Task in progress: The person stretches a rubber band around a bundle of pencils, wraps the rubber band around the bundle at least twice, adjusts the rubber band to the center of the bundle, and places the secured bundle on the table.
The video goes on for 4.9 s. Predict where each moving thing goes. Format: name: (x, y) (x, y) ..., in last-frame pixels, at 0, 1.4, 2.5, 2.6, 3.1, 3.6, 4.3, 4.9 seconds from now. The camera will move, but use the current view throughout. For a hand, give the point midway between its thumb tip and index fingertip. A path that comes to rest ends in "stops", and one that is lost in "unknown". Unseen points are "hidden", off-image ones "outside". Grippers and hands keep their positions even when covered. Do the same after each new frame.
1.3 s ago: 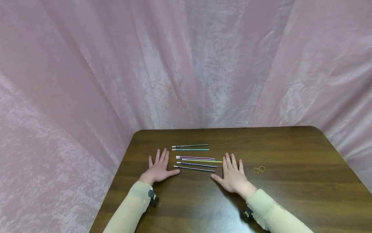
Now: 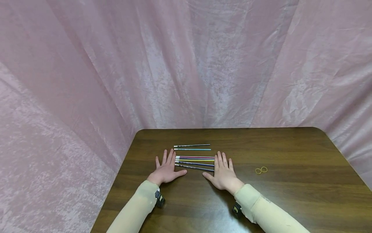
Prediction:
bundle of colored pencils: (195, 159) (194, 154) (195, 151) stops
right hand: (208, 163) (212, 151) (206, 148) (206, 148) (207, 148) (204, 148) (199, 150) (198, 150)

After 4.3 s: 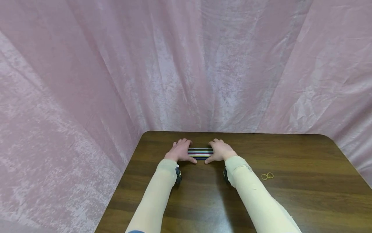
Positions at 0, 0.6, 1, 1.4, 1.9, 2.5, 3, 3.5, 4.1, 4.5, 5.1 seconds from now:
left hand: (193, 152) (193, 154) (193, 155) (193, 156) (192, 159) (192, 160) (193, 161) (193, 156) stops
right hand: (205, 152) (203, 153) (204, 155) (204, 156) (204, 159) (204, 159) (204, 160) (204, 157) (206, 154) (210, 153) (222, 152)

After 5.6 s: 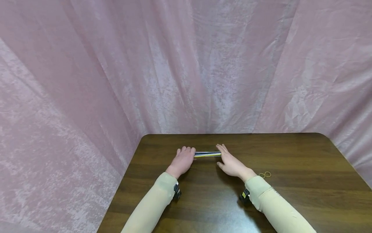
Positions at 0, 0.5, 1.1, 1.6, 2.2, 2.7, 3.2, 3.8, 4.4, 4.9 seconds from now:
bundle of colored pencils: (201, 154) (203, 155) (203, 154) (201, 154) (203, 154) (201, 155) (200, 156) (201, 158) (204, 160) (209, 160)
yellow rubber band: (265, 175) (265, 175) (265, 175) (265, 175) (265, 175) (265, 175) (265, 175) (265, 175) (264, 174) (259, 167)
left hand: (192, 156) (193, 155) (192, 153) (191, 154) (193, 154) (191, 155) (192, 158) (194, 160) (196, 162) (201, 161)
right hand: (216, 153) (217, 154) (219, 152) (222, 152) (220, 155) (224, 153) (244, 153) (263, 166) (265, 171) (259, 166)

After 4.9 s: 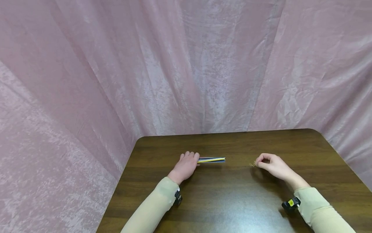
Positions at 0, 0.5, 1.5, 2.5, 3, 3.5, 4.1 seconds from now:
bundle of colored pencils: (205, 160) (209, 161) (211, 159) (213, 159) (213, 160) (214, 157) (210, 153)
yellow rubber band: (253, 165) (244, 164) (232, 160) (234, 158) (235, 158) (226, 156) (221, 151)
right hand: (253, 164) (242, 158) (230, 155) (232, 152) (232, 153) (224, 154) (218, 158)

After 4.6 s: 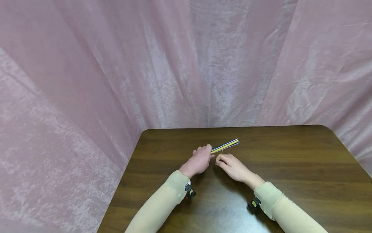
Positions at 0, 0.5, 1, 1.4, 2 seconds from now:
bundle of colored pencils: (218, 149) (205, 145) (203, 142) (209, 147) (207, 149)
yellow rubber band: (222, 151) (212, 153) (212, 147) (219, 151) (218, 153)
left hand: (210, 155) (199, 151) (198, 148) (201, 150) (197, 151)
right hand: (216, 162) (212, 168) (218, 147) (224, 142) (219, 143)

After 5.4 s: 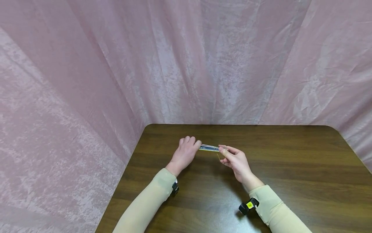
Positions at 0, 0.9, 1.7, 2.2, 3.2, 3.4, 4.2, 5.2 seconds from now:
bundle of colored pencils: (208, 148) (213, 149) (216, 149) (218, 152) (220, 155) stops
yellow rubber band: (217, 153) (223, 150) (223, 150) (225, 154) (226, 156) (222, 157) stops
left hand: (194, 145) (201, 146) (206, 150) (205, 150) (208, 151) (211, 153) (211, 154) (210, 156)
right hand: (217, 148) (223, 152) (227, 152) (223, 155) (224, 159) (221, 159) stops

